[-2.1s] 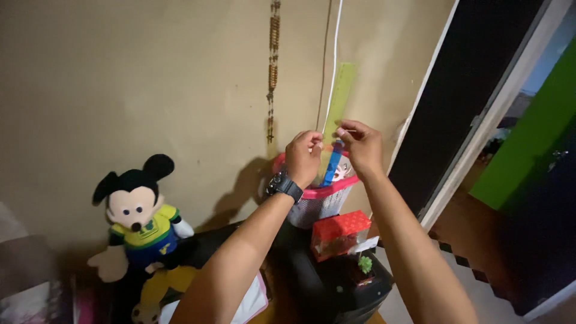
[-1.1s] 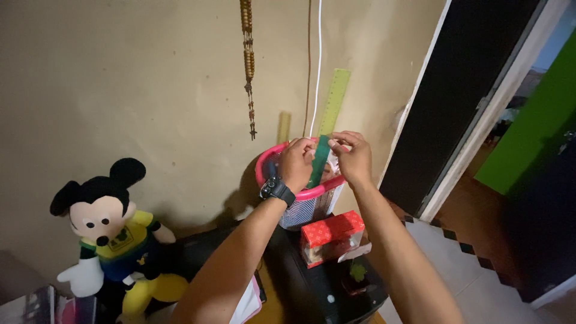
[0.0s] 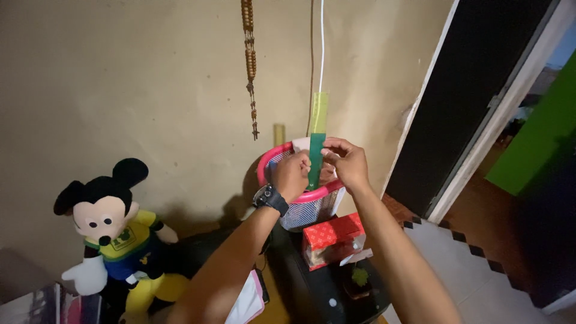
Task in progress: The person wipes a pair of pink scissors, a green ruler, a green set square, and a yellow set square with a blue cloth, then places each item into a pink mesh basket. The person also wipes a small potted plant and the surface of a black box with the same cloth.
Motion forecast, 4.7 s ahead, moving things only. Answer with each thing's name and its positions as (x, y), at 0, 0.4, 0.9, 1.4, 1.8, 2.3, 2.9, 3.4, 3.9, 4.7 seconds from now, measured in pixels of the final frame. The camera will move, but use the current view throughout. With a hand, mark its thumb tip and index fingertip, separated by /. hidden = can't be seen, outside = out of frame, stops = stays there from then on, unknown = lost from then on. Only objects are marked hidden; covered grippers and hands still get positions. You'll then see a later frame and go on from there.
yellow-green translucent ruler: (317, 141) (316, 144) (319, 147) (317, 164) (321, 169) stops
left hand: (305, 169)/(306, 168) (305, 173)/(304, 171) (308, 173)/(305, 172) (309, 181)/(307, 183) (307, 185)/(303, 180) (284, 192)/(277, 180) (201, 290)/(194, 276) outside outside outside
right hand: (322, 151)/(325, 145) (322, 152)/(323, 148) (321, 161)/(321, 157) (323, 175)/(322, 169) (322, 179)/(324, 167) (309, 176)/(315, 162) (217, 278)/(219, 265) outside outside outside

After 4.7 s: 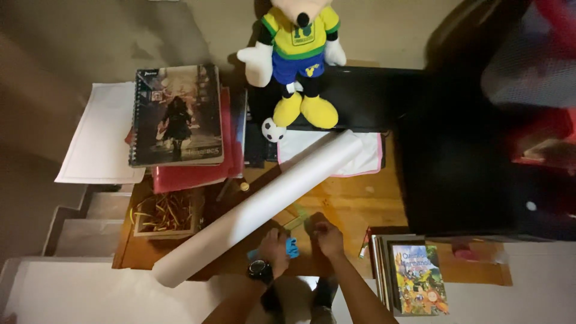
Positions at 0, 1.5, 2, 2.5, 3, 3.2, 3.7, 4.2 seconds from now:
green translucent T-square: (290, 225) (305, 207) (325, 167) (332, 143) (321, 153) (325, 161) (344, 158) (366, 159)
blue cloth: (286, 248) (347, 210) (384, 159) (369, 163) (411, 144) (408, 157) (356, 172) (376, 174)
left hand: (287, 257)/(284, 238) (336, 213)/(338, 199) (360, 160)/(363, 122) (350, 160)/(362, 139) (389, 152)/(404, 119) (380, 156)/(394, 121) (349, 165)/(351, 141) (375, 159)/(370, 132)
right hand: (315, 232)/(314, 227) (371, 181)/(366, 182) (406, 147)/(393, 148) (428, 130)/(410, 130) (414, 126)/(398, 126) (419, 123)/(405, 129) (453, 116)/(443, 110) (422, 120)/(418, 109)

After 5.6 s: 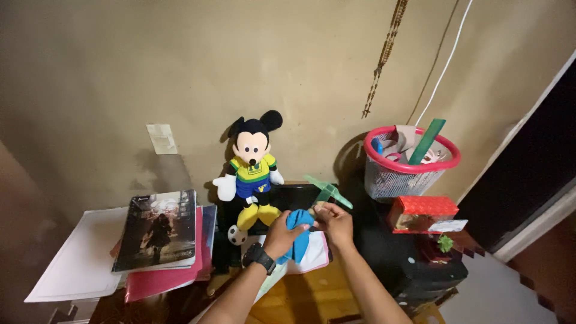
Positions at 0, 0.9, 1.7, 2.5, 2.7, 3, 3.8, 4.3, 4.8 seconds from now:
green translucent T-square: (294, 245) (301, 239) (309, 242) (334, 234) (335, 239) (325, 257) (327, 263) (338, 261) (334, 262)
blue cloth: (298, 230) (267, 265) (269, 277) (270, 260) (265, 243) (273, 222) (280, 241) (260, 240) (281, 231)
left hand: (305, 225)/(298, 217) (276, 264)/(272, 248) (274, 265)/(288, 255) (262, 241)/(268, 238) (244, 224)/(262, 219) (238, 201)/(257, 190) (289, 229)/(289, 220) (251, 220)/(254, 218) (276, 229)/(279, 215)
right hand: (315, 208)/(318, 205) (347, 200)/(345, 199) (342, 208)/(338, 194) (350, 211)/(345, 198) (337, 217)/(329, 209) (315, 229)/(305, 227) (302, 237)/(299, 251) (309, 234)/(308, 247) (303, 253)/(297, 261)

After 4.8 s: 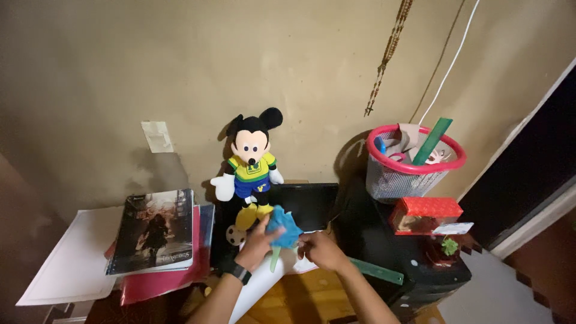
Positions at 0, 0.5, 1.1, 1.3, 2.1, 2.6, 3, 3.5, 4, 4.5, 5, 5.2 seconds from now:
green translucent T-square: (337, 259) (343, 258) (346, 254) (342, 255) (341, 261) (306, 258) (280, 264) (284, 256) (302, 243) (313, 244) (315, 244) (315, 249)
blue cloth: (284, 228) (274, 217) (281, 238) (270, 220) (278, 235) (285, 223) (291, 227) (305, 224) (297, 249) (277, 266) (264, 271) (259, 276)
left hand: (279, 225)/(281, 211) (276, 217)/(273, 206) (285, 238)/(281, 226) (272, 219)/(269, 214) (283, 234)/(278, 226) (273, 219)/(291, 214) (297, 221)/(295, 217) (312, 222)/(304, 216) (304, 249)/(296, 237) (285, 268)/(276, 263) (271, 272)/(264, 261) (266, 275)/(261, 263)
right hand: (305, 250)/(299, 257) (308, 264)/(296, 264) (308, 255)/(300, 257) (306, 263)/(294, 265) (313, 227)/(309, 234) (307, 231)/(301, 228) (325, 226)/(321, 224) (314, 200)/(315, 197) (345, 191)/(343, 188) (373, 197)/(372, 196) (383, 201)/(382, 200) (383, 205)/(381, 204)

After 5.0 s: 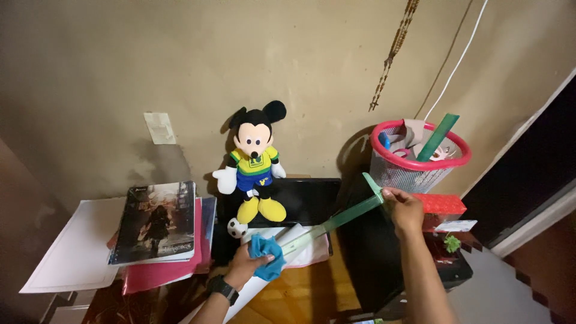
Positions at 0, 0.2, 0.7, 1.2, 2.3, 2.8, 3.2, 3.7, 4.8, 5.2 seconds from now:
green translucent T-square: (317, 231) (317, 236) (324, 256) (308, 300) (273, 313) (328, 252) (395, 181) (474, 109) (461, 122) (450, 138)
blue cloth: (266, 256) (262, 261) (264, 279) (263, 308) (266, 298) outside stops
left hand: (273, 257)/(266, 247) (268, 260)/(263, 249) (265, 277)/(267, 272) (259, 309)/(261, 307) (269, 299)/(267, 287) (330, 250)/(333, 247) (395, 178)/(397, 170) (463, 106)/(466, 97) (448, 126)/(450, 119) (436, 144)/(439, 141)
right hand: (384, 190)/(383, 189) (385, 194)/(383, 193) (364, 220)/(363, 220) (342, 262)/(340, 259) (309, 280)/(309, 278) (357, 209)/(354, 207) (440, 158)/(451, 136) (488, 126)/(491, 101) (465, 138)/(467, 119) (455, 153)/(457, 136)

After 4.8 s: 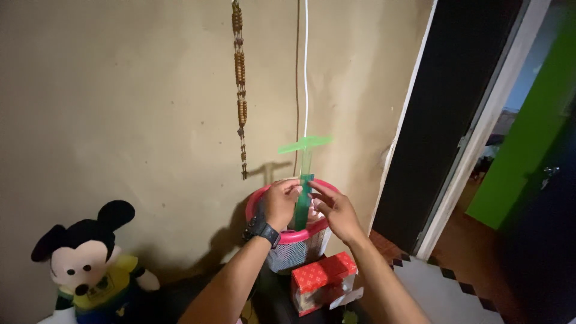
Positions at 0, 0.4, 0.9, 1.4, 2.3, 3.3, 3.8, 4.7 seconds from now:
green translucent T-square: (304, 187) (303, 204) stops
left hand: (300, 189)/(300, 182) (299, 208)/(300, 204) (287, 212)/(287, 207) (229, 261)/(224, 254) outside outside outside outside
right hand: (314, 201)/(311, 180) (313, 217)/(312, 198) (313, 219)/(309, 201) (244, 267)/(238, 247) outside outside outside outside

